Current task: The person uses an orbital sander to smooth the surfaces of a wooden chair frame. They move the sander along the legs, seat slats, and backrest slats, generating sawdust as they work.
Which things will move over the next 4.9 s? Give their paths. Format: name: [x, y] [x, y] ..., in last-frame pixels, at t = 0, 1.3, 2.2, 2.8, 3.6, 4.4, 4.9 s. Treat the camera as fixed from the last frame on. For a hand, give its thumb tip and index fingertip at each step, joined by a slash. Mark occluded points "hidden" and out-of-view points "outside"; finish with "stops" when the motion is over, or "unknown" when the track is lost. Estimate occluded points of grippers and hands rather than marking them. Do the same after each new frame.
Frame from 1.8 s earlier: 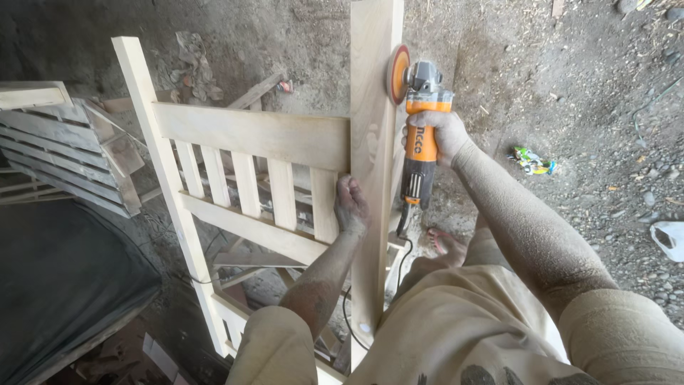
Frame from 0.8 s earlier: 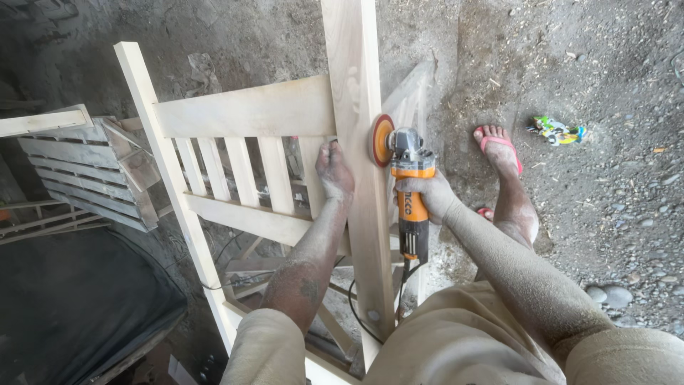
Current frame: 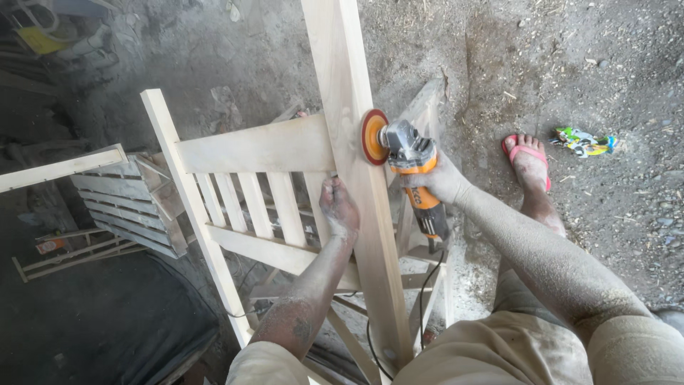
orange and grey power sander: [413, 169] [433, 286] [415, 153] [432, 307] [421, 213] [434, 355] [436, 363]
pale slatted wooden frame: [305, 289] [307, 313] [305, 293] [320, 325] [315, 313] [316, 335] [318, 329]
black power cord: [372, 348] [381, 373] [390, 370] outside outside outside outside
left hand: [338, 182]/[339, 186] [337, 180]/[343, 181] [335, 180]/[341, 178] [368, 344]/[372, 334] [367, 328]/[382, 313] outside/[385, 377] outside
right hand: [402, 181]/[407, 152] [424, 300]/[422, 275] [406, 176]/[404, 143] [434, 328]/[425, 304] [420, 235]/[409, 212] [436, 377]/[429, 356] [446, 376]/[434, 357]

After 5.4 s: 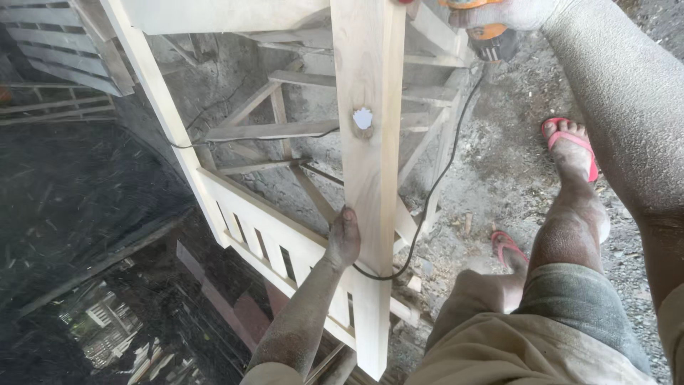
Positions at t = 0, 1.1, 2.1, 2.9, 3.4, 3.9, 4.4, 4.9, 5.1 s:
orange and grey power sander: [481, 21] [419, 246] [409, 309] [448, 151] [407, 317] [392, 369] [398, 355] [392, 372] [394, 364]
pale slatted wooden frame: [262, 128] [278, 204] [294, 262] [278, 215] [300, 280] [308, 295] [310, 302] stops
black power cord: [379, 278] [345, 301] [344, 302] [340, 280] [339, 321] [319, 305] [333, 304] stops
left hand: [350, 211]/[365, 200] [383, 351]/[346, 313] [385, 357]/[349, 318] [382, 348]/[345, 311] outside/[353, 359] [332, 334]/[322, 321] [345, 327]/[334, 318] stops
right hand: [453, 42]/[439, 13] [432, 259]/[421, 237] [421, 318]/[411, 298] [429, 180]/[427, 149] [402, 334]/[397, 309] [397, 379]/[397, 365] [394, 372]/[391, 354] [398, 382]/[394, 367] [401, 372]/[397, 360]

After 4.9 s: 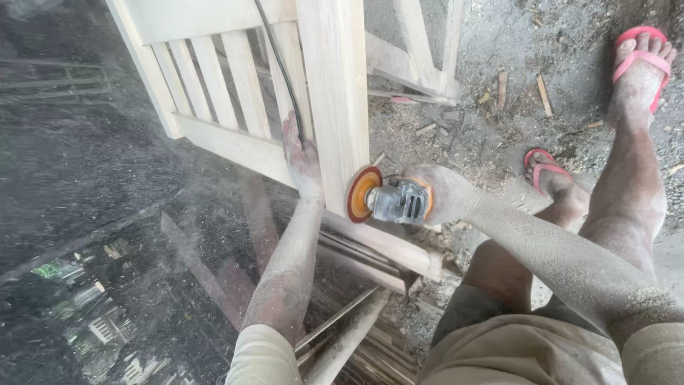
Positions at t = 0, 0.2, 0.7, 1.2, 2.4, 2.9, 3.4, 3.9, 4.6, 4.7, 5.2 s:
orange and grey power sander: [398, 200] [402, 184] [396, 197] [409, 29] outside [396, 144] [395, 48] [403, 72] [404, 113] [402, 69] outside
pale slatted wooden frame: [246, 70] [245, 69] [244, 63] [230, 13] outside outside [224, 6] [222, 5] outside outside outside
black power cord: [290, 91] [288, 90] [285, 84] [277, 58] [276, 39] [277, 48] [278, 46] [280, 61] [233, 12] outside outside
left hand: [308, 144]/[291, 113] [307, 143]/[291, 112] [305, 144]/[290, 113] [311, 143]/[293, 109] [328, 134]/[293, 105] [310, 120]/[287, 105] [305, 121]/[291, 102] [305, 126]/[289, 106] [254, 75]/[261, 65] outside outside
right hand: [411, 220]/[402, 190] [414, 200]/[407, 173] [409, 213]/[397, 180] [412, 60]/[407, 33] [409, 20]/outside [409, 157]/[398, 119] [408, 84]/[400, 50] [405, 95]/[398, 57] [419, 124]/[408, 92] [418, 91]/[412, 61] outside

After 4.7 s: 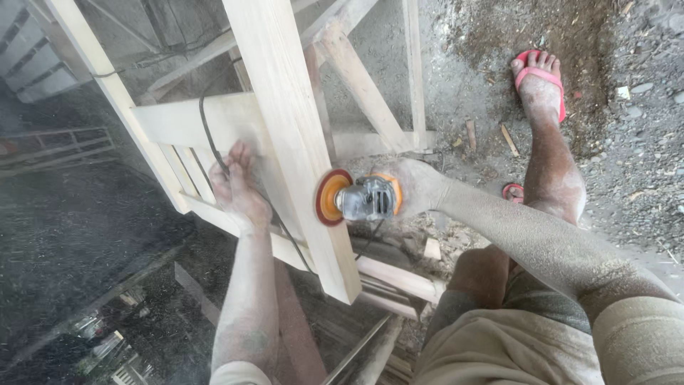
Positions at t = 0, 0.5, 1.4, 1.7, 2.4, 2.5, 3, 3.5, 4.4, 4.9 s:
orange and grey power sander: [367, 198] outside [477, 168] [395, 188] [330, 56] outside [348, 115] [350, 96] outside outside
pale slatted wooden frame: [219, 123] [189, 89] [207, 137] [207, 137] [199, 98] [196, 101] [206, 116] [192, 90] outside outside
black power cord: [219, 160] [240, 85] [152, 286] [238, 252] [256, 189] [267, 213] [281, 201] [275, 200] [237, 113] outside
left hand: [235, 164]/[238, 157] [245, 83]/[249, 83] [153, 292]/[149, 286] [198, 180]/[177, 158] [259, 86]/[261, 81] [265, 92]/[265, 86] [243, 73]/[249, 72] [252, 85]/[258, 92] outside outside
right hand: [381, 214]/[374, 191] [328, 25]/outside [462, 209]/[458, 173] [402, 227]/[390, 193] [341, 88]/[331, 57] [337, 46]/[327, 13] [357, 137]/[347, 111] [371, 118]/[362, 91] outside outside

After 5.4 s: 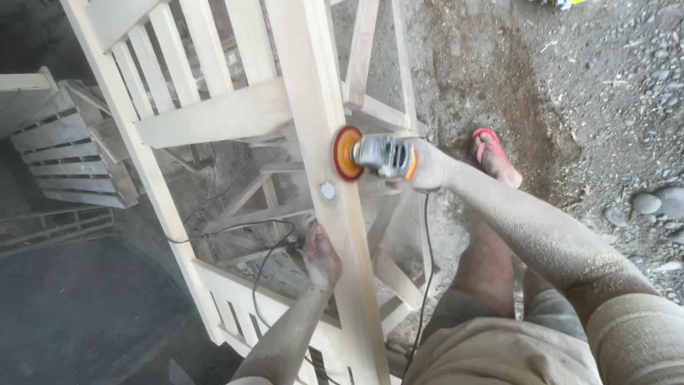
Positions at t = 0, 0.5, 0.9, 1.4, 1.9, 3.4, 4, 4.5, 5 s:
orange and grey power sander: [382, 156] outside outside outside [298, 4] outside outside [383, 345] outside
pale slatted wooden frame: [251, 203] [263, 177] [275, 185] [323, 233] stops
black power cord: [256, 283] [176, 360] outside outside outside [379, 208] outside outside outside
left hand: [320, 229]/[330, 221] [316, 213]/[337, 228] [321, 220]/[346, 239] [416, 202]/[409, 186] outside [375, 176]/[337, 197] outside outside unknown
right hand: [392, 185]/[381, 159] outside unknown

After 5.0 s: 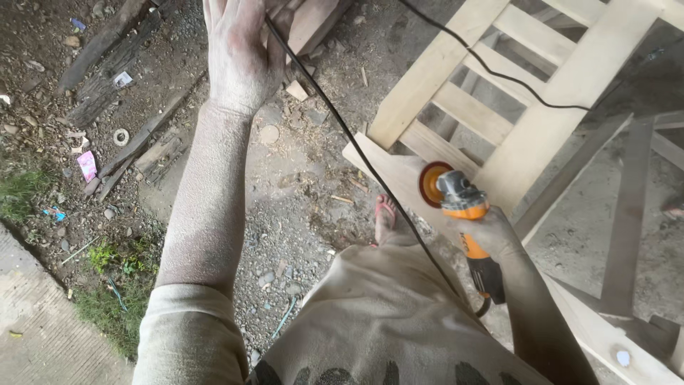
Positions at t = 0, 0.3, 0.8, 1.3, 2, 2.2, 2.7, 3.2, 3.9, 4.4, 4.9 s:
orange and grey power sander: [467, 219] [534, 197] [449, 196] [393, 141] [519, 27] [511, 24] [534, 31] [525, 11] [501, 22] [507, 10] [549, 33]
black power cord: [294, 120] [250, 88] [211, 21] outside outside outside outside outside outside outside outside
right hand: [451, 221]/[454, 209] [517, 194]/[523, 180] [444, 180]/[462, 181] [392, 128]/[413, 138] [509, 18]/[520, 31] [503, 15]/[509, 30] [518, 22]/[522, 38] outside/[513, 18] [489, 11]/[492, 31] [497, 0]/[498, 18] [532, 26]/[538, 41]

